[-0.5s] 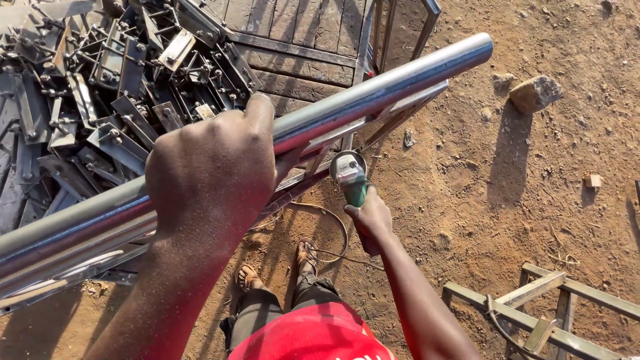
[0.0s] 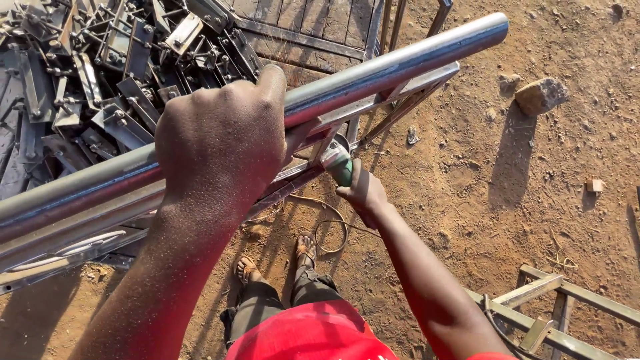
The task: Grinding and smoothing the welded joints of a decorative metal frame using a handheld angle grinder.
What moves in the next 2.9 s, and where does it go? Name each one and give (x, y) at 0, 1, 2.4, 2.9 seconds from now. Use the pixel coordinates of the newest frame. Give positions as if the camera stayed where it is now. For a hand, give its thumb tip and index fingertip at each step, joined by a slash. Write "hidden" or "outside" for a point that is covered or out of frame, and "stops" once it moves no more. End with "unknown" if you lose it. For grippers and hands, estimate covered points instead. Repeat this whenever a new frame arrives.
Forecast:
decorative steel railing frame: (260, 160) (228, 173) (157, 327) outside
green corded angle grinder: (344, 174) (372, 187) (413, 342) (463, 334)
left hand: (326, 116)/(263, 106) (308, 116)/(267, 112) (149, 286)/(146, 302) outside
right hand: (336, 190)/(352, 171) (358, 190)/(376, 181) (410, 337)/(408, 333) (461, 332)/(456, 330)

